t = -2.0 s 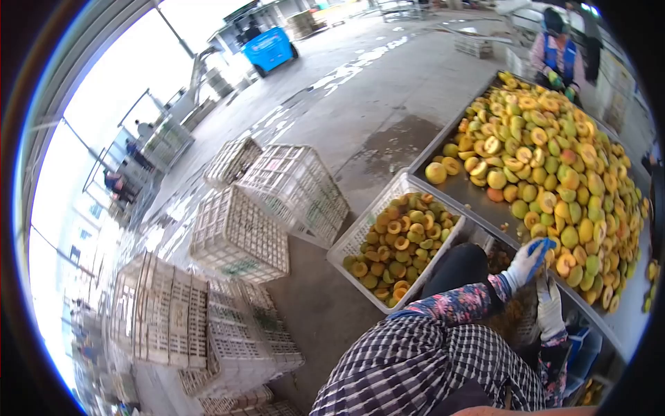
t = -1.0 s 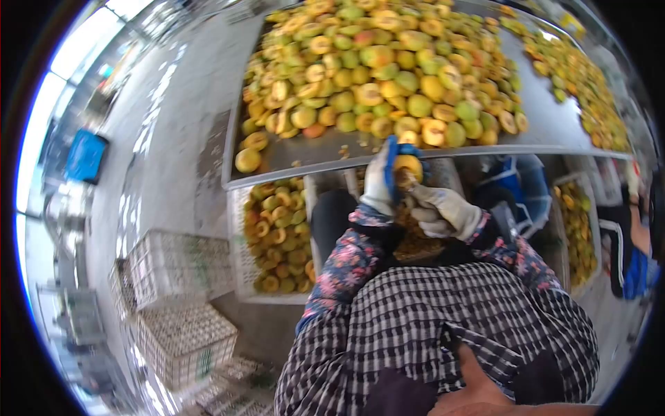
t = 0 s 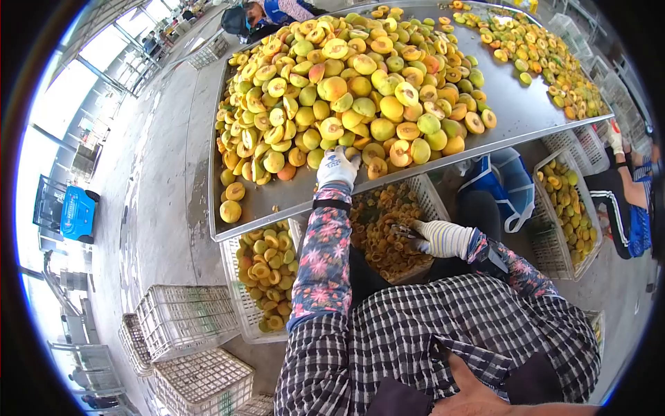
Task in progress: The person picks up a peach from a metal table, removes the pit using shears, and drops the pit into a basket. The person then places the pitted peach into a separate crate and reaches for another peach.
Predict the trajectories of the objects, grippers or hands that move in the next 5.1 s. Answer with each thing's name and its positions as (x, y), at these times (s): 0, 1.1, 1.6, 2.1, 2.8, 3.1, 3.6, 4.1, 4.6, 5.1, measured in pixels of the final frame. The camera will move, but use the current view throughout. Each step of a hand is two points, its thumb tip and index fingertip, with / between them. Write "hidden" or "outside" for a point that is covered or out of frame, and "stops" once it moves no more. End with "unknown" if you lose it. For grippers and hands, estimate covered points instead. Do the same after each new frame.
metal pitting shears: (407, 233) (399, 187) hidden hidden (383, 201) (386, 202) (392, 213) (389, 212) (388, 207) (415, 231)
yellow peach half: (351, 155) (386, 169) hidden hidden (372, 189) (373, 190) (377, 205) (382, 199) (382, 200) hidden
left hand: (357, 158)/(340, 149) (380, 162)/(386, 154) unknown
right hand: (413, 243)/(414, 229) (403, 207)/(405, 197) unknown

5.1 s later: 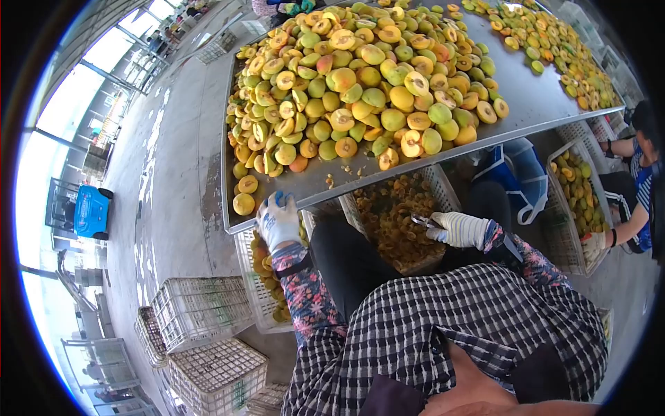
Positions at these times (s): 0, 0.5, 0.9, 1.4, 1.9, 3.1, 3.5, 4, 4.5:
metal pitting shears: (424, 222) (415, 218) (399, 187) (388, 197) (391, 203) (418, 211) (421, 211) (420, 205) (378, 183)
orange-yellow peach half: (346, 148) (338, 138) (358, 178) (372, 186) (375, 191) hidden hidden hidden hidden
yellow peach half: hidden hidden hidden hidden hidden hidden hidden (353, 155) (362, 179)
left hand: (292, 192)/(280, 190) (356, 150)/(335, 141) (342, 166)/(352, 158) (343, 173)/(367, 168) (338, 175)/(372, 171) (294, 200)/(287, 205) (382, 144)/(372, 139) (341, 151)/(341, 138) (337, 172)/(352, 163)
right hand: (428, 234)/(433, 226) (421, 230)/(418, 220) (402, 204)/(404, 191) (391, 211)/(397, 194) (390, 217)/(390, 207) (417, 224)/(422, 225) (419, 219)/(410, 208) (422, 213)/(415, 206) (386, 199)/(392, 186)

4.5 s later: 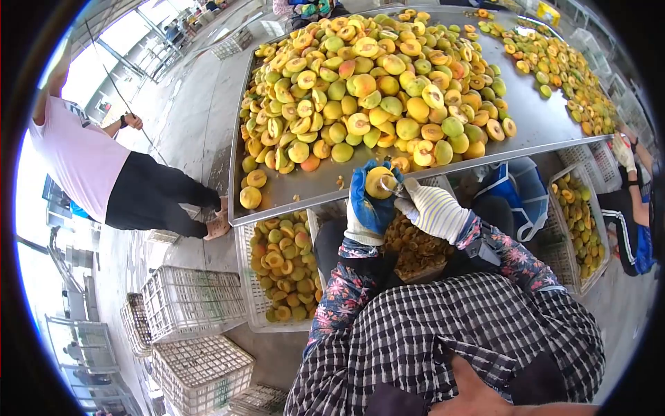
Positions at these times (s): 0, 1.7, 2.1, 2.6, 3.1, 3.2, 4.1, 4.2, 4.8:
metal pitting shears: (395, 187) (400, 210) (397, 205) (399, 204) (417, 213) (419, 212) (433, 199) stops
yellow peach half: (379, 182) (387, 198) (388, 194) (395, 192) (388, 197) (373, 198) (275, 251) (260, 248) hidden
left hand: (356, 173)/(371, 165) (371, 181)/(381, 179) (373, 173)/(394, 183) (380, 172)/(398, 181) (379, 184)/(376, 175) (355, 185)/(360, 176) (263, 238)/(267, 236) (266, 237)/(264, 236) (401, 161)/(387, 157)
right hand: (401, 204)/(408, 191) (398, 221)/(394, 213) (398, 211)/(399, 226) (403, 209)/(410, 229) (424, 221)/(422, 225) (422, 222)/(416, 218) (434, 205)/(432, 211) (434, 206)/(432, 210) (433, 212)/(430, 212)

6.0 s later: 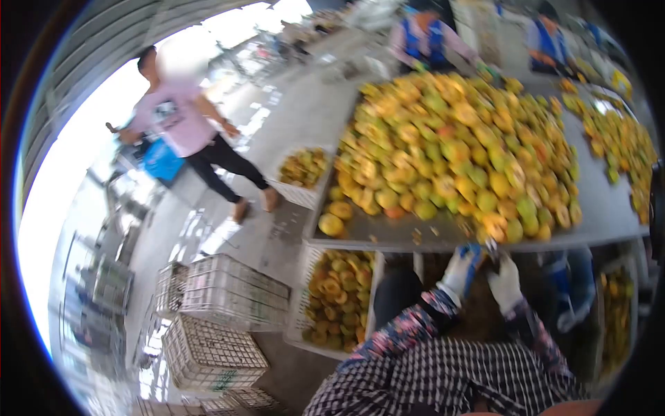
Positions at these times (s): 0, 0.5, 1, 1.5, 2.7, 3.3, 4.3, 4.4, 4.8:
metal pitting shears: (492, 252) (491, 257) (476, 269) (472, 276) (488, 288) (486, 298) (474, 259) (471, 262) (469, 267)
green-skinned peach half: (425, 209) (425, 209) (425, 209) (425, 209) (425, 209) (419, 202) (461, 249) (460, 253) (460, 257)
left hand: (477, 259)/(481, 245) (453, 235)/(466, 235) (459, 239)/(469, 236) (465, 242)/(475, 246) (449, 248)/(448, 250) (436, 215)/(423, 192) (452, 237)/(464, 230) (457, 241)/(465, 233) (452, 240)/(463, 240)
right hand: (489, 268)/(488, 251) (486, 273)/(489, 263) (472, 280)/(480, 273) (469, 287)/(471, 277) (491, 300)/(490, 307) (491, 309)/(490, 284) (472, 274)/(479, 259) (470, 278)/(478, 264) (472, 284)/(477, 268)

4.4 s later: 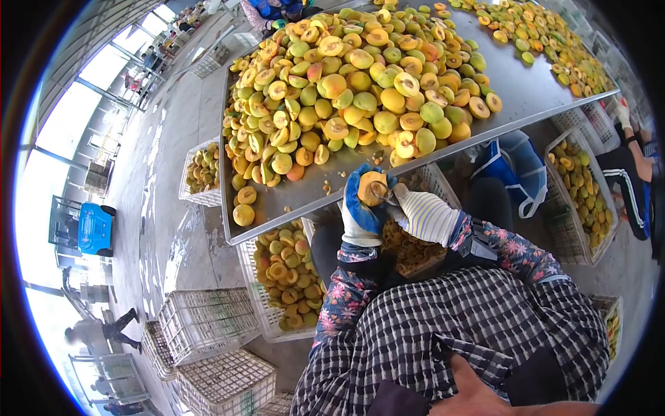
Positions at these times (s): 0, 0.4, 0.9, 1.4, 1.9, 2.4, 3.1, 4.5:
metal pitting shears: (387, 194) (388, 200) (383, 203) (386, 206) (383, 206) (386, 205) (419, 223) (376, 186)
green-skinned peach half: (372, 188) (376, 192) (374, 191) (377, 195) (381, 197) (383, 196) hidden hidden
left hand: (358, 179)/(366, 167) (355, 180)/(368, 175) (347, 184)/(361, 177) (357, 180)/(371, 177) (366, 181)/(378, 180) (368, 177)/(380, 179) (295, 215)/(279, 209) (320, 174)/(345, 162)
right hand: (392, 211)/(395, 193) (399, 216)/(397, 197) (386, 215)/(385, 211) (387, 220)/(385, 209) (389, 211)/(392, 227) (394, 207)/(394, 227) (423, 238)/(425, 234) (386, 204)/(388, 189)

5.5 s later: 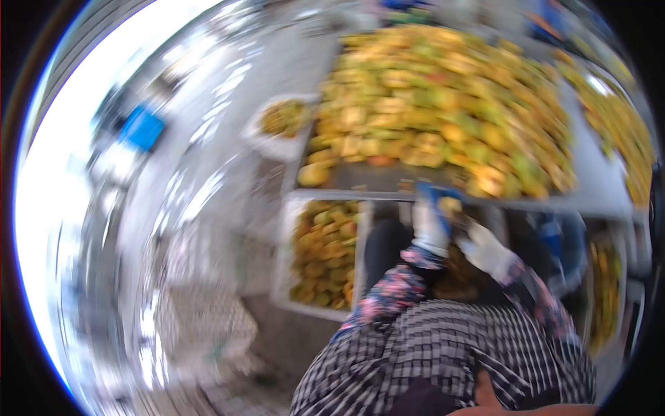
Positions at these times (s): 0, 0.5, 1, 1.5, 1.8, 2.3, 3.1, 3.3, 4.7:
metal pitting shears: (460, 226) (448, 229) (435, 232) (421, 235) (436, 227) (462, 213) (474, 234) (473, 220) (473, 213)
left hand: (425, 185)/(450, 195) (415, 189)/(414, 180) (399, 195)/(400, 189) (429, 197)/(427, 192) (428, 199)/(429, 194) (445, 176)/(464, 191) (431, 174)/(455, 183) (437, 178)/(459, 186) (408, 156)/(422, 152)
right hand: (459, 240)/(451, 221) (394, 235)/(386, 242) (375, 244)/(373, 253) (383, 236)/(384, 248) (408, 233)/(409, 246) (469, 222)/(463, 239) (476, 246)/(483, 240) (476, 239)/(484, 233) (473, 228)/(475, 220)

